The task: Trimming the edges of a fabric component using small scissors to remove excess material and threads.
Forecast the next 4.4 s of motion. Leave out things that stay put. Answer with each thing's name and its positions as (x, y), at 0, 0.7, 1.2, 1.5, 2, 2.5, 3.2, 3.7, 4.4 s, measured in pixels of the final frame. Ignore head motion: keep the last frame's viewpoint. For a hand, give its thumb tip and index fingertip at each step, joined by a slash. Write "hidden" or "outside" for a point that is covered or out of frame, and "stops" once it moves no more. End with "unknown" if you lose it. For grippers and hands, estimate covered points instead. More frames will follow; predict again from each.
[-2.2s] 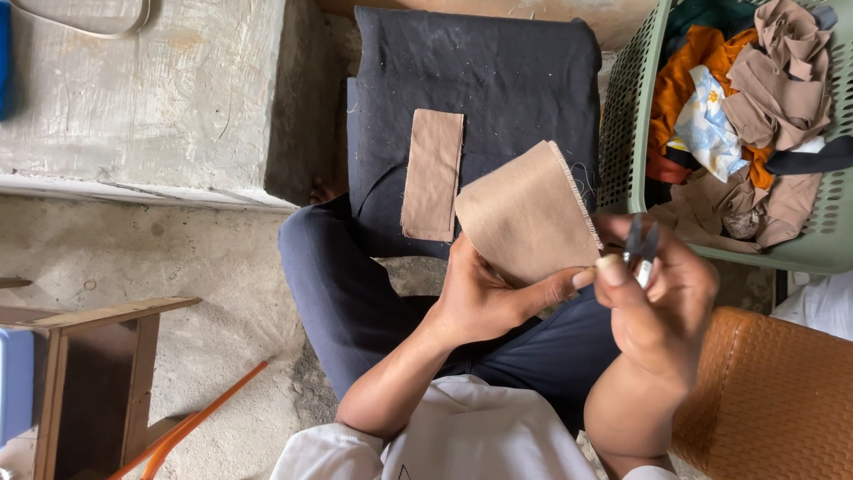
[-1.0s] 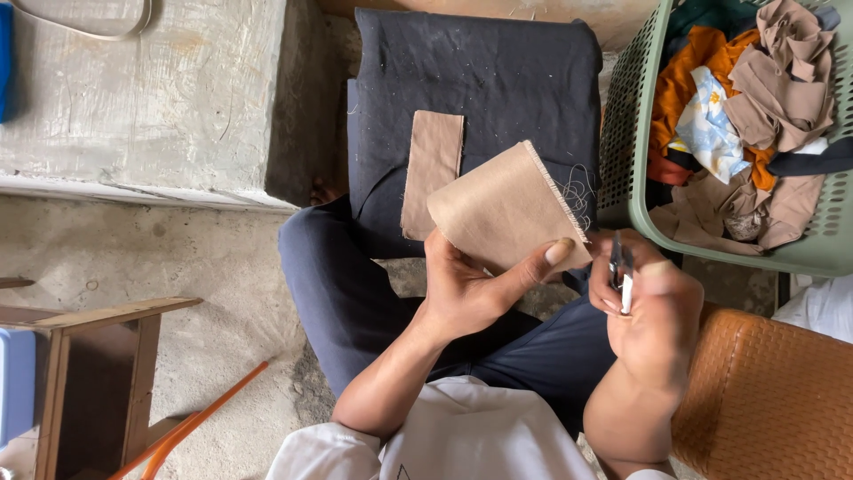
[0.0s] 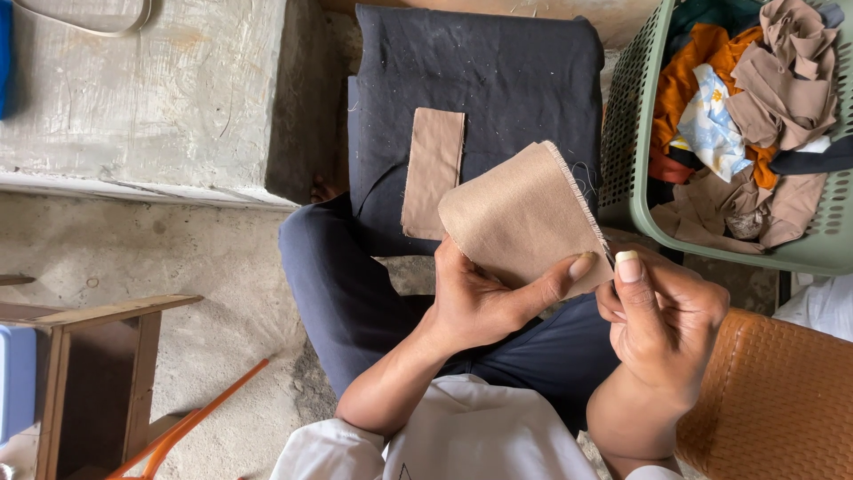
left hand: (581, 267)/(542, 255) (579, 267)/(540, 249) (582, 269)/(542, 254) (586, 269)/(547, 251) (582, 272)/(551, 248) (587, 277)/(551, 253) stops

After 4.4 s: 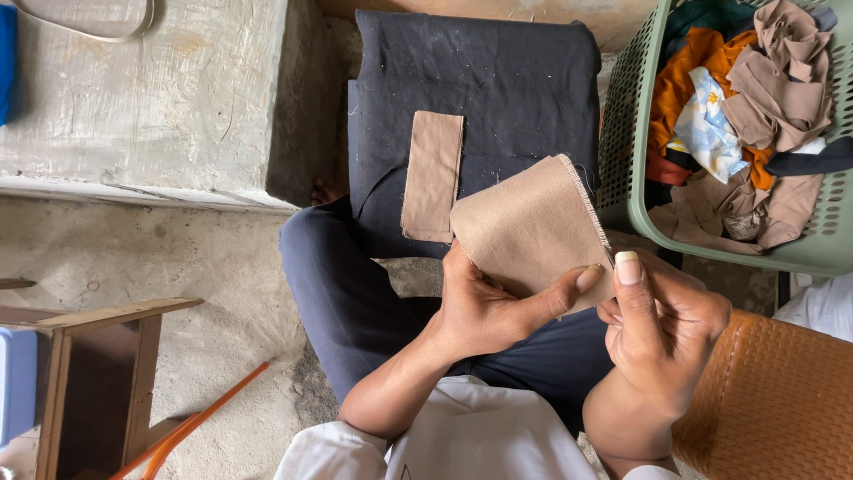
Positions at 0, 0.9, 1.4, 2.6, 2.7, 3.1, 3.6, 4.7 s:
large tan fabric piece with frayed edge: (533, 229) (532, 229) (534, 230) (510, 213) (508, 205) (514, 210) (523, 210) (539, 198)
small thread snips: (612, 260) (611, 260) (633, 277) (617, 271) (622, 262) (604, 276) (601, 263) (616, 248)
left hand: (588, 278)/(550, 260) (587, 276)/(548, 255) (587, 278)/(565, 236) (550, 243)/(516, 222) (552, 242)/(519, 220) (562, 253)/(522, 225) (571, 255)/(527, 230) (586, 245)/(547, 217)
right hand: (632, 257)/(621, 324) (628, 257)/(614, 312) (667, 265)/(625, 268) (639, 257)/(621, 309) (682, 251)/(591, 250) (626, 263)/(600, 247) (621, 257)/(609, 320) (632, 245)/(621, 309)

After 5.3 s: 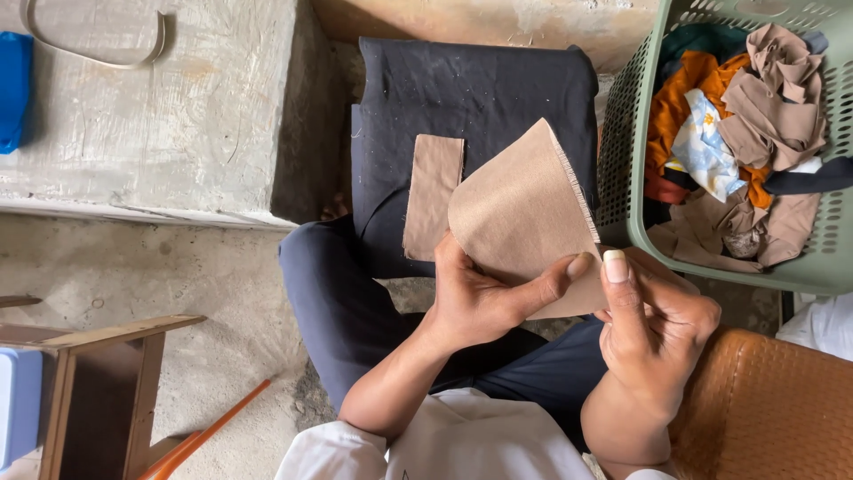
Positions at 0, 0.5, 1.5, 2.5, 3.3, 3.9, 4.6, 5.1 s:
large tan fabric piece with frayed edge: (526, 217) (523, 221) (543, 244) (544, 241) (540, 237) (543, 239) (540, 240) (532, 240)
small thread snips: (601, 261) (599, 270) (614, 278) (612, 275) (611, 277) (613, 272) (610, 270) (620, 276)
left hand: (573, 259)/(533, 238) (573, 257)/(538, 230) (595, 280)/(521, 300) (594, 280)/(522, 296) (591, 277)/(521, 294) (593, 276)/(522, 298) (592, 276)/(519, 300) (581, 273)/(547, 272)
right hand: (615, 254)/(604, 319) (625, 255)/(611, 314) (629, 274)/(605, 316) (629, 275)/(610, 320) (632, 273)/(614, 319) (631, 271)/(618, 325) (625, 270)/(612, 322) (603, 282)/(611, 268)

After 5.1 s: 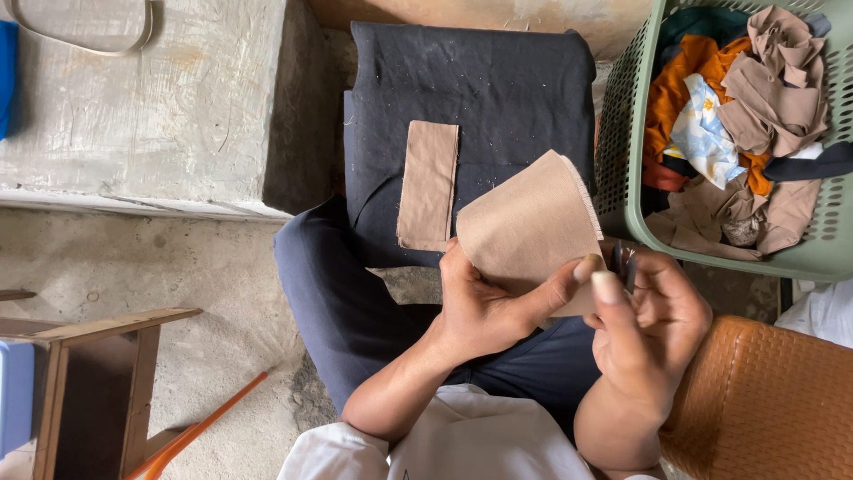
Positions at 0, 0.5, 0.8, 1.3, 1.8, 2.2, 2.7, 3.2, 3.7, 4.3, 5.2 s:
large tan fabric piece with frayed edge: (532, 232) (513, 208) (529, 217) (532, 217) (528, 214) (526, 214) stops
small thread snips: (624, 269) (611, 277) (614, 281) (615, 272) (611, 269) (610, 268) (608, 267) (607, 269) (602, 269) stops
left hand: (584, 268)/(547, 267) (562, 253)/(523, 250) (576, 268)/(527, 266) (583, 268)/(518, 277) (581, 265)/(501, 279) (580, 267)/(500, 280) (579, 267)/(497, 286) (578, 266)/(500, 286) stops
right hand: (606, 276)/(615, 261) (610, 300)/(627, 278) (638, 269)/(621, 321) (636, 264)/(632, 326) (634, 262)/(607, 299) (632, 261)/(614, 311) (629, 260)/(597, 282) (630, 263)/(610, 309) (625, 261)/(619, 318) (625, 260)/(616, 316) (622, 259)/(605, 306)

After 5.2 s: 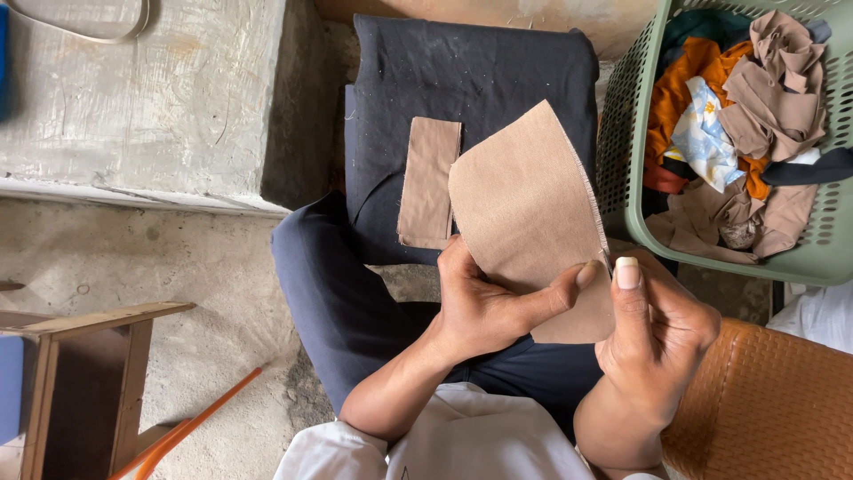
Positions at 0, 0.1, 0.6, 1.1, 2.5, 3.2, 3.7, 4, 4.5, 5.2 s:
large tan fabric piece with frayed edge: (532, 219) (532, 219) (534, 220) (530, 221) (517, 216) (522, 214) (512, 217) (517, 226) (524, 231) (533, 234)
small thread snips: (608, 268) (608, 268) (610, 268) (607, 266) (618, 267) (620, 264) (660, 243) (612, 271) (610, 270) (608, 288)
left hand: (586, 269)/(510, 281) (586, 269)/(509, 281) (584, 267)/(514, 274) (582, 269)/(516, 279) (567, 255)/(493, 277) (549, 253)/(525, 257) (544, 250)/(489, 275) (565, 261)/(543, 251) (567, 261)/(518, 270) (580, 269)/(531, 279)
right hand: (631, 262)/(611, 309) (633, 262)/(617, 313) (635, 263)/(614, 312) (630, 261)/(614, 314) (642, 236)/(615, 251) (551, 258)/(579, 224) (631, 233)/(612, 220) (633, 262)/(607, 259) (634, 258)/(628, 232) (630, 275)/(629, 333)

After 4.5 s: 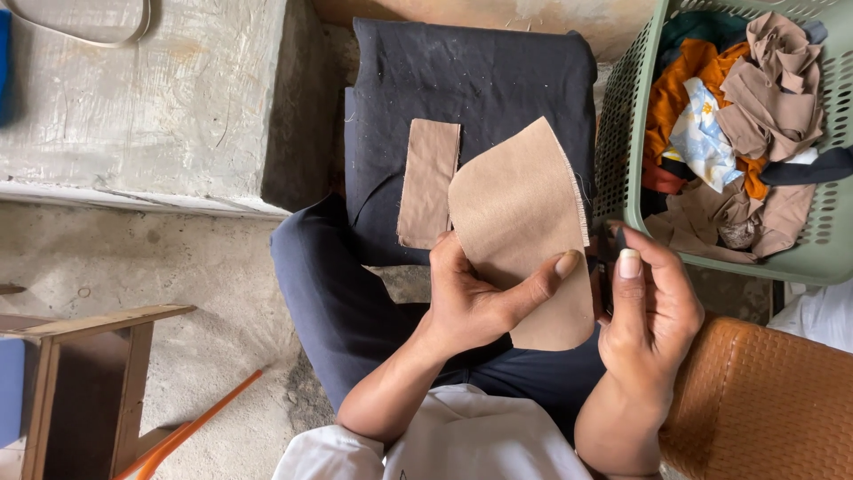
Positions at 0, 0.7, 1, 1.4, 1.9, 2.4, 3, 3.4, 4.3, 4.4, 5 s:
large tan fabric piece with frayed edge: (522, 229) (532, 232) (540, 234) (542, 233) (547, 232) (544, 231) (544, 232) (542, 231) (530, 218) (525, 216) (538, 226)
small thread snips: (609, 268) (607, 286) (611, 283) (610, 272) (614, 266) (613, 265) (611, 264) (617, 266) (640, 284) (652, 284) (607, 290)
left hand: (565, 259)/(517, 268) (579, 266)/(530, 277) (587, 269)/(512, 289) (590, 269)/(513, 288) (595, 271)/(509, 292) (594, 270)/(514, 294) (594, 270)/(515, 289) (592, 266)/(517, 286) (567, 257)/(515, 266) (565, 257)/(512, 263) (576, 264)/(515, 272)
right hand: (632, 256)/(626, 231) (628, 272)/(627, 331) (626, 273)/(612, 322) (626, 270)/(615, 324) (629, 266)/(612, 319) (626, 265)/(595, 305) (623, 264)/(609, 321) (637, 265)/(599, 276) (611, 266)/(611, 287) (630, 259)/(613, 269) (630, 269)/(625, 330)

